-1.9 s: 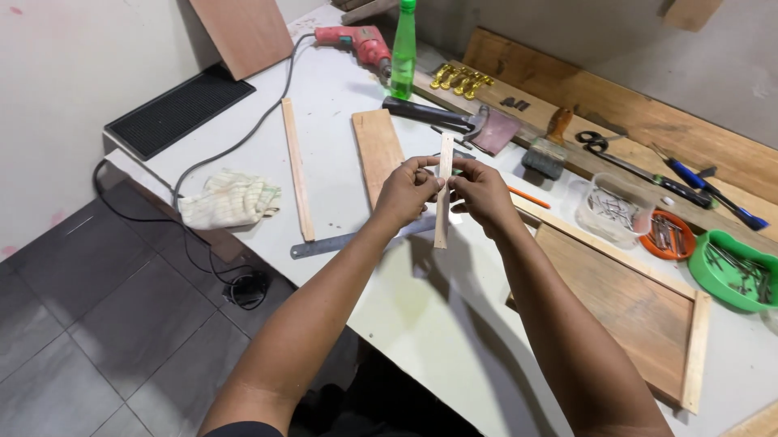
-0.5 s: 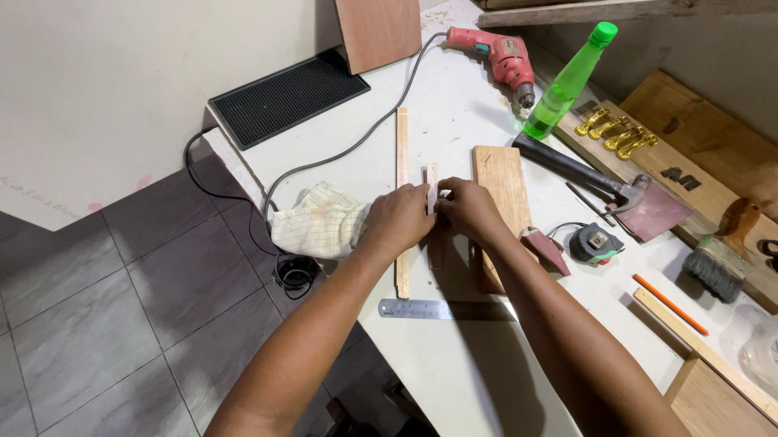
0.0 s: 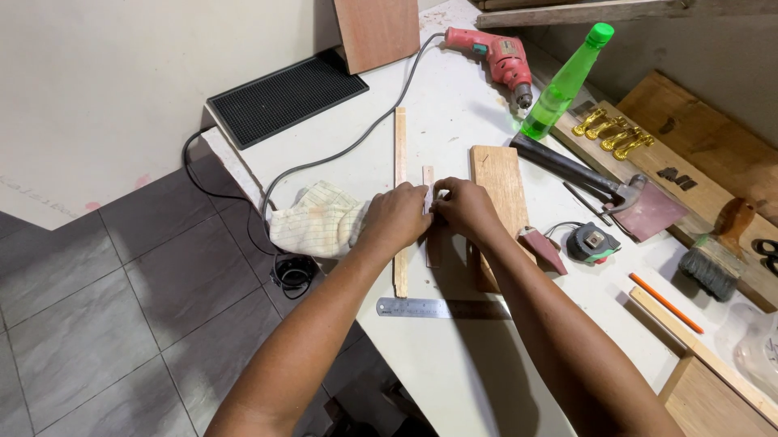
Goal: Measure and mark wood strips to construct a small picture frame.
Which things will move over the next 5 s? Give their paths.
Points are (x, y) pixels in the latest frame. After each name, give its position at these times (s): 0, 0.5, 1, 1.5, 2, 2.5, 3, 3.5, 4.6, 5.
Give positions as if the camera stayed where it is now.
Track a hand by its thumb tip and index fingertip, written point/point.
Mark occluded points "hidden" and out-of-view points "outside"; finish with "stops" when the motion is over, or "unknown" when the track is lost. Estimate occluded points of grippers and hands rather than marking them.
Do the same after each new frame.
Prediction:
short thin wood strip: (430, 216) (448, 207) stops
long wood strip: (400, 194) (400, 194) (400, 194) (409, 187) (458, 178) (516, 215) (507, 217) (507, 217) (507, 217) (499, 216)
folded maroon sandpaper: (542, 249) (542, 249) (542, 249) (542, 249) (542, 249) (542, 249) hidden hidden (526, 239) (494, 244)
left hand: (428, 218)/(422, 198) (473, 250)/(470, 221) (471, 292)/(468, 257) (401, 244)/(400, 213) (458, 255)/(454, 220) (515, 270)/(512, 254) (502, 235)/(499, 209) (501, 244)/(488, 218) (517, 239)/(508, 227) (491, 260)/(508, 217)
right hand: (435, 205)/(439, 188) (477, 234)/(477, 211) (480, 277)/(478, 252) (418, 253)/(411, 239) (470, 251)/(463, 232) (532, 263)/(521, 252) (532, 229)/(537, 211) (525, 229)/(523, 213) (539, 257)/(534, 227) (514, 271)/(501, 243)

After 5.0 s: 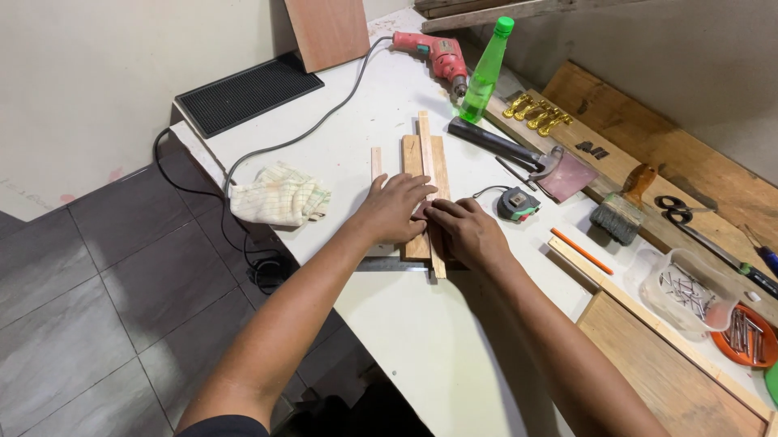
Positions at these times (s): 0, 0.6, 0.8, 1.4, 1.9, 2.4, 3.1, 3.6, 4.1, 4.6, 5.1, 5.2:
long wood strip: (432, 192) (429, 199) (429, 200) (433, 214) (433, 216) (440, 227) (441, 231) (441, 232) (438, 226) stops
folded maroon sandpaper: (423, 211) (421, 205) (421, 203) (420, 198) (420, 167) (427, 201) (424, 163) (425, 176) (420, 146) (426, 175) (421, 142) (424, 155)
left hand: (422, 226)/(434, 188) (432, 246)/(418, 165) (437, 238)/(415, 166) (428, 240)/(412, 167) (442, 234)/(413, 160) (435, 226)/(412, 160) (436, 229)/(409, 163) (424, 226)/(410, 162) (440, 227)/(409, 160) (428, 225)/(409, 161) (442, 226)/(411, 159) (436, 222)/(411, 157)
right hand: (439, 231)/(426, 208) (435, 199)/(419, 175) (432, 198)/(418, 174) (428, 215)/(423, 192) (427, 182)/(419, 162) (441, 221)/(433, 196) (441, 181)/(431, 162) (439, 196)/(432, 180) (436, 162)/(426, 149) (440, 194)/(434, 181) (438, 158)/(427, 143) (446, 179)/(428, 155)

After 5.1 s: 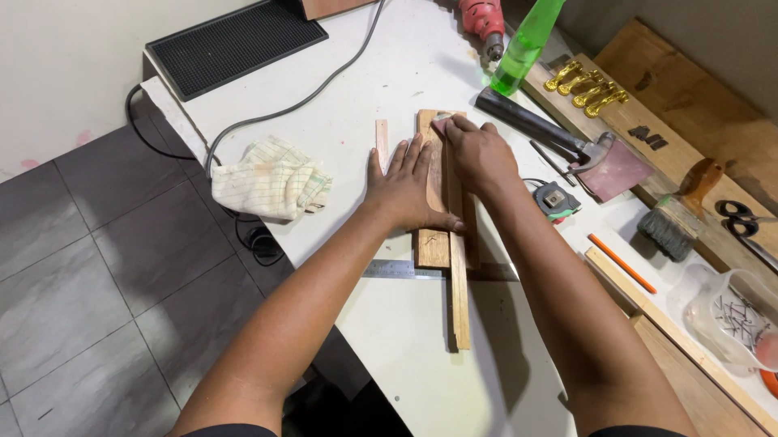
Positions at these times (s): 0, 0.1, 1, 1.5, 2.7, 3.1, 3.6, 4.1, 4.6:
long wood strip: (455, 225) (457, 226) (458, 223) (455, 227) (450, 182) (447, 151) stops
folded maroon sandpaper: (441, 124) (443, 141) (444, 116) (440, 195) (439, 153) (438, 134) (441, 185) (440, 137) (442, 191)
left hand: (459, 235)/(426, 145) (451, 228)/(427, 143) (456, 231)/(429, 144) (445, 225)/(422, 145) (454, 228)/(424, 142) (461, 230)/(424, 142) (447, 224)/(426, 143) (452, 222)/(425, 141) (444, 215)/(425, 142)
right hand: (460, 146)/(448, 125) (467, 174)/(449, 141) (456, 129)/(447, 119) (457, 221)/(448, 196) (463, 189)/(446, 152) (466, 156)/(443, 132) (464, 212)/(450, 181) (459, 157)/(440, 134) (466, 216)/(449, 189)

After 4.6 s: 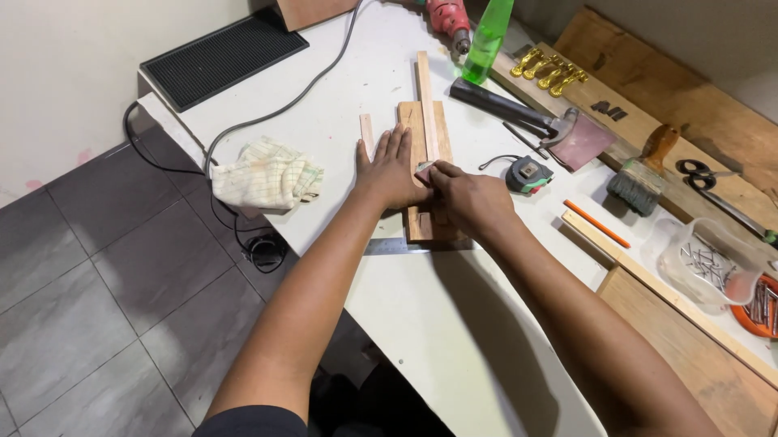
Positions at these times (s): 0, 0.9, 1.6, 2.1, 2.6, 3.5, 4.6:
folded maroon sandpaper: (424, 172) (422, 175) (420, 120) (420, 161) (422, 120) stops
left hand: (429, 196)/(404, 129) (428, 197)/(401, 128) (435, 199)/(404, 127) (429, 192)/(399, 126) (445, 203)/(404, 127) stops
right hand: (448, 194)/(430, 170) (444, 206)/(428, 175) (443, 140)/(423, 120) (439, 178)/(424, 158) (445, 138)/(427, 119) stops

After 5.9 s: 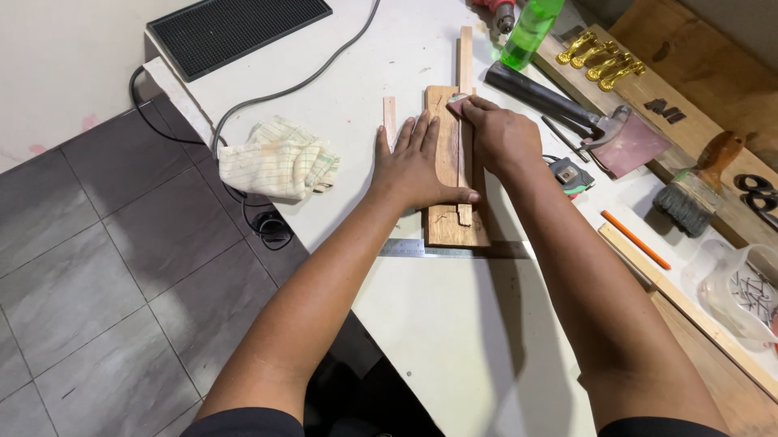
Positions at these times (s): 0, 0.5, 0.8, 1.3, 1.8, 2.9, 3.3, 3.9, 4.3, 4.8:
long wood strip: (466, 124) (469, 129) (465, 122) (466, 122) (463, 137) (459, 79) (458, 81) (456, 79) (461, 92) (459, 100)
folded maroon sandpaper: (457, 104) (459, 178) (456, 126) (454, 155) (457, 184) (453, 162) (451, 157) (452, 166) (497, 186) hidden
left hand: (475, 205)/(432, 118) (462, 199)/(434, 121) (471, 202)/(434, 118) (465, 197)/(434, 117) (460, 198)/(469, 150) (429, 127)/(464, 107) (429, 130)/(463, 109) (427, 125)/(461, 108) (478, 159)/(450, 139) (460, 159)/(451, 140)
right hand: (481, 127)/(463, 103) (484, 203)/(465, 178) (480, 144)/(460, 125) (469, 180)/(454, 154) (481, 214)/(463, 185) (479, 181)/(456, 160) (475, 178)/(457, 153) (475, 187)/(456, 165) (504, 209)/(496, 180) (476, 174)/(475, 154)

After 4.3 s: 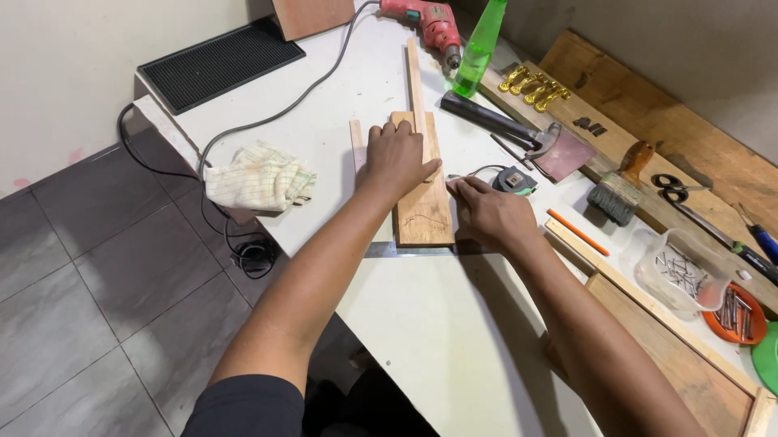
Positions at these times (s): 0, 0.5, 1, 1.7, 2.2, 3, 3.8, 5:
long wood strip: (418, 109) (418, 117) (425, 124) (421, 169) (424, 171) stops
folded maroon sandpaper: (455, 185) hidden hidden (463, 192) (466, 187) (462, 165) (423, 178) (420, 146)
left hand: (438, 165)/(414, 150) (423, 166)/(414, 151) (421, 179)/(415, 171) (422, 227)/(422, 195) (447, 186)/(460, 173) (451, 166)/(459, 152) (422, 213)/(416, 150) (421, 212)/(403, 135)
right hand: (462, 203)/(455, 181) (437, 176)/(435, 161) (423, 195)/(426, 173) (428, 250)/(429, 227) (464, 201)/(472, 183) (465, 169)/(478, 145) (434, 201)/(421, 176) (422, 168)/(416, 146)

